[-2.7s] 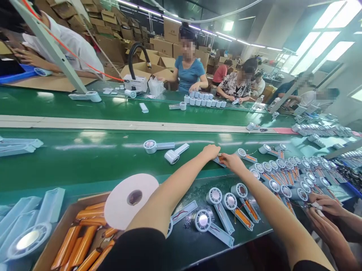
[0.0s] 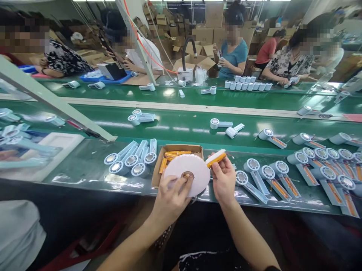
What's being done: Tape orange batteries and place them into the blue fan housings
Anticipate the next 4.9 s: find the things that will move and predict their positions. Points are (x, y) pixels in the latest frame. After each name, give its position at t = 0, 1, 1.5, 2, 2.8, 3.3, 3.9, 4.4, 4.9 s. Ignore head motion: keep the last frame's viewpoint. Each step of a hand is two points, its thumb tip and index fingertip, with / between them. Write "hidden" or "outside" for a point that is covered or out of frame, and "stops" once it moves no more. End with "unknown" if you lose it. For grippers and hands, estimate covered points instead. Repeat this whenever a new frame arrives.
white tape roll: (187, 175) (201, 163) (201, 163) (201, 163) (201, 163) (201, 163) (201, 163) (197, 164) (158, 165)
orange battery: (216, 158) (290, 191) (271, 156) (257, 130) (253, 131) (252, 132) (254, 136) (260, 142) (260, 142)
blue fan housing: (234, 130) (244, 126) (239, 135) (237, 139) (246, 142) (245, 139) (243, 135) (270, 140) (270, 140)
left hand: (187, 190)/(192, 175) (246, 140)/(245, 133) (232, 137)/(231, 139) (232, 142)/(232, 140) (238, 139)/(238, 141) unknown
right hand: (212, 161)/(213, 153) (284, 192)/(286, 183) unknown

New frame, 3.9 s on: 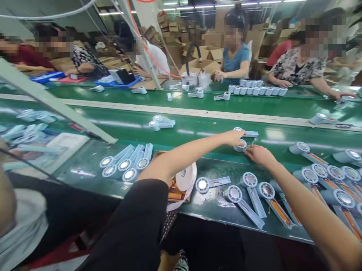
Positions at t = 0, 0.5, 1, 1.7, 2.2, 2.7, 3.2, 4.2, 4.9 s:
white tape roll: (186, 176) (183, 178) (139, 178) (162, 213) (170, 204) (180, 207) (174, 186) (174, 190) (174, 190)
orange battery: (249, 150) (248, 163) stops
orange battery: hidden hidden hidden (191, 214) (199, 202) (218, 207) (340, 210) (293, 166) (238, 147)
blue fan housing: (242, 146) (272, 154) stops
blue fan housing: (246, 133) (246, 133) (246, 133) (246, 133) (246, 133) (246, 133) (246, 133) (238, 149) (234, 145)
left hand: (240, 146)/(239, 140) (182, 172)/(197, 171) (121, 190)/(133, 188) (148, 227)/(160, 225) (160, 221)/(175, 217) (181, 224)/(192, 222) (168, 198)/(179, 184) (232, 149)/(229, 146) (242, 144)/(239, 141)
right hand: (239, 150)/(241, 144) (225, 175)/(223, 172) (216, 215)/(210, 207) (192, 216)/(188, 199) (200, 202)/(205, 184) (210, 208)/(231, 192) (337, 216)/outside (280, 173)/(285, 167) (236, 151)/(237, 149)

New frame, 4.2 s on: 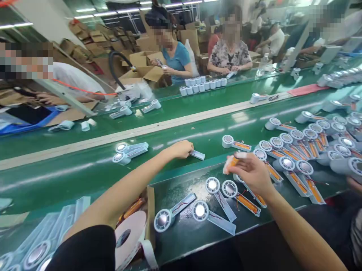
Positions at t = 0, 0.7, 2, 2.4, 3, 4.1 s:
white tape roll: (129, 239) (129, 239) outside (50, 268) (93, 252) (113, 247)
orange battery: (234, 162) (195, 151) (209, 160) stops
blue fan housing: (195, 154) (191, 151) (214, 150) stops
left hand: (194, 153)/(191, 151) (201, 145)/(199, 142) outside outside outside/(74, 267) outside/(110, 259)
right hand: (230, 169)/(234, 160) (197, 155)/(199, 151) outside (120, 238)/(121, 235) outside/(118, 235) (119, 258)/(135, 226)

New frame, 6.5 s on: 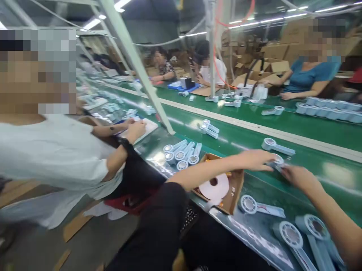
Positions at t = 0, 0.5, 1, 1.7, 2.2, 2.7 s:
white tape roll: (214, 184) (213, 181) (205, 180) (197, 182) (207, 187) (220, 202)
orange battery: (284, 171) (310, 192) stops
orange battery: hidden hidden hidden (228, 174) (234, 198) (249, 204)
blue fan housing: (278, 163) (299, 183) stops
left hand: (228, 168)/(228, 163) (202, 195)/(214, 186) (191, 192)/(203, 183) (188, 195)/(197, 185) (192, 195)/(210, 194) (213, 212)/(223, 207)
right hand: (270, 154)/(266, 158) (254, 200)/(249, 200) (203, 230)/(200, 239) (223, 176)/(221, 170) (234, 201)/(226, 194) (247, 210)/(243, 199)

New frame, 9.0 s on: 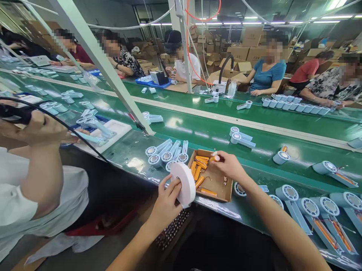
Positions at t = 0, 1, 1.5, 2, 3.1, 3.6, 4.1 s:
white tape roll: (183, 183) (213, 177) (227, 191) (199, 172) hidden hidden hidden
orange battery: (214, 159) hidden hidden hidden (273, 154) (280, 157) (284, 160)
blue fan housing: (242, 140) (242, 140) (242, 140) (242, 140) (286, 155) (290, 157) (295, 159)
left hand: (180, 196)/(185, 184) (206, 186)/(213, 180) (219, 208)/(223, 195) (235, 160)/(237, 156) (255, 159)/(257, 157) unknown

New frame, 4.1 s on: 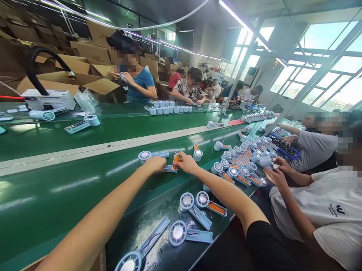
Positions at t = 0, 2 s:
blue fan housing: (168, 168) (177, 161)
left hand: (164, 173)/(161, 170) (175, 157)/(175, 158)

